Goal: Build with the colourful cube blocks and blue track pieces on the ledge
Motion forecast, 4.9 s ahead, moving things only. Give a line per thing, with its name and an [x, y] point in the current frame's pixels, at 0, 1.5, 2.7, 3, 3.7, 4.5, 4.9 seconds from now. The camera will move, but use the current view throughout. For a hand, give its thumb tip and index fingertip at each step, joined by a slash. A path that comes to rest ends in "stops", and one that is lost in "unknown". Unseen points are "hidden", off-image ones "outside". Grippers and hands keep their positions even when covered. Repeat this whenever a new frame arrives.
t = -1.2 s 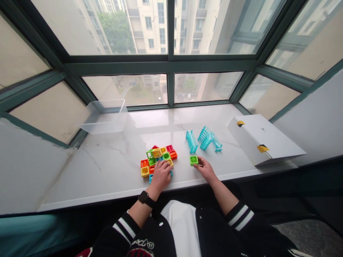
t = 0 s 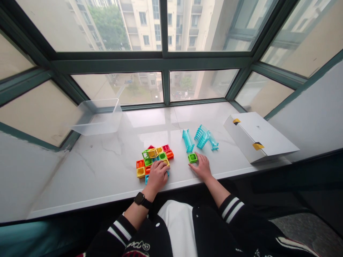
blue cube block: [168, 173] [168, 173] [176, 166] [173, 165] [176, 164] [212, 154] [206, 154]
left hand: [165, 171]/[171, 170] [164, 171]/[171, 169] [167, 168]/[169, 163] [173, 171]/[171, 159] [173, 172]/[174, 159] [165, 169]/[167, 161] [165, 169]/[167, 161]
right hand: [191, 163]/[195, 152] [196, 161]/[199, 153] [177, 171]/[179, 160] [177, 171]/[176, 160] [175, 172]/[176, 157] [210, 156]/[212, 149] [209, 157]/[204, 149]

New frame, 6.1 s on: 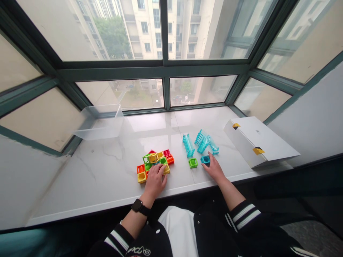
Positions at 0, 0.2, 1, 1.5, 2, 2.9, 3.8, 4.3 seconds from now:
yellow cube block: [167, 169] [167, 169] [167, 169] [167, 169] [166, 169] [175, 166] [173, 171] [177, 174]
left hand: [166, 174]/[168, 166] [166, 174]/[168, 166] [166, 173]/[164, 163] [166, 175]/[165, 162] [166, 175]/[166, 162] [169, 176]/[168, 164] [173, 176]/[169, 168] [176, 179]/[174, 171]
right hand: [203, 163]/[207, 151] [203, 163]/[207, 152] [210, 161]/[207, 155] [173, 179]/[165, 169] [171, 179]/[165, 171] [181, 173]/[179, 169] [178, 179]/[175, 166] [177, 181]/[176, 166]

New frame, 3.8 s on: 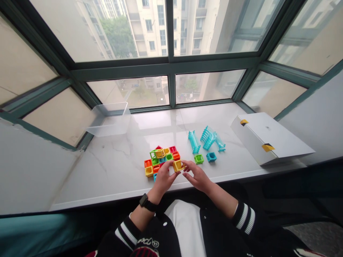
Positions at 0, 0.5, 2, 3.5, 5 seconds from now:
yellow cube block: [178, 166] [182, 169] [203, 171] stops
left hand: [179, 170]/[175, 163] [182, 174]/[180, 166] [169, 167]/[171, 162] stops
right hand: [184, 173]/[181, 161] [182, 175]/[182, 161] [203, 176]/[203, 166] [212, 167]/[213, 162] [208, 157]/[212, 152]

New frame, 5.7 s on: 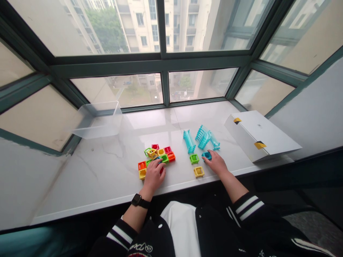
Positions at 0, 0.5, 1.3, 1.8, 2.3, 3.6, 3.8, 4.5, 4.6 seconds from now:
red cube block: hidden hidden [161, 167] [168, 166] [177, 166] [217, 158] [222, 157] [218, 154] [218, 154]
left hand: [164, 168]/[166, 166] [164, 169]/[166, 165] [157, 170]/[161, 159] [158, 168]/[163, 161] [170, 170]/[170, 161] [165, 169]/[168, 161] stops
right hand: [203, 157]/[207, 151] [209, 154]/[211, 146] [166, 176]/[161, 171] [174, 170]/[173, 170] [184, 168]/[181, 167] [212, 162]/[217, 150] [217, 161]/[225, 150] [215, 157]/[219, 150] [214, 157]/[219, 150]

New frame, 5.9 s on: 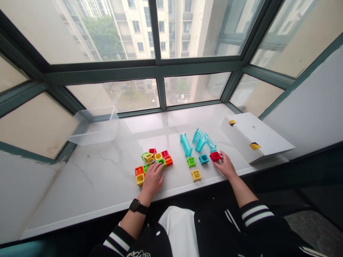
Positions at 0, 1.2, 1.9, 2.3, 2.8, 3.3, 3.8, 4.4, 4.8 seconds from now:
blue cube block: hidden [154, 185] [174, 169] [173, 171] [175, 173] [175, 171] [184, 168] [207, 158] [206, 157]
left hand: [162, 173]/[166, 165] [152, 168]/[157, 162] [157, 166]/[161, 163] [165, 172]/[166, 166] [175, 179]/[172, 167] [175, 174]/[173, 170] [176, 177]/[176, 168] [174, 178]/[176, 171] [162, 173]/[165, 168]
right hand: [214, 162]/[219, 152] [159, 196]/[154, 189] [175, 174]/[179, 170] [176, 177]/[179, 173] [179, 173]/[177, 167] [177, 178]/[174, 164] [182, 175]/[184, 161] [205, 162]/[210, 154] [203, 159]/[207, 152]

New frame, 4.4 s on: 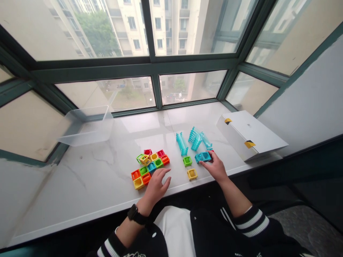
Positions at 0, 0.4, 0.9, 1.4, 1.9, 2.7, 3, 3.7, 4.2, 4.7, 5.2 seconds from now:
orange cube block: [146, 178] [146, 178] [146, 178] [146, 178] [146, 178] [146, 178] [146, 178] [151, 181] [165, 170] [165, 172] [166, 173]
left hand: [169, 177]/[171, 170] [158, 173]/[160, 168] [157, 174]/[160, 170] [156, 174]/[160, 171] [155, 174]/[160, 172] [143, 168]/[145, 165] [139, 169]/[136, 164] [147, 171]/[146, 168] [146, 171]/[144, 166] [162, 176]/[161, 167] [165, 176]/[162, 169]
right hand: [200, 161]/[205, 152] [199, 158]/[203, 150] [198, 160]/[203, 151] [198, 160]/[202, 151] [198, 160]/[203, 150] [192, 161]/[189, 156] [166, 181]/[161, 176] [157, 188]/[154, 183] [168, 176]/[170, 170] [169, 175]/[172, 171] [167, 183]/[167, 165]

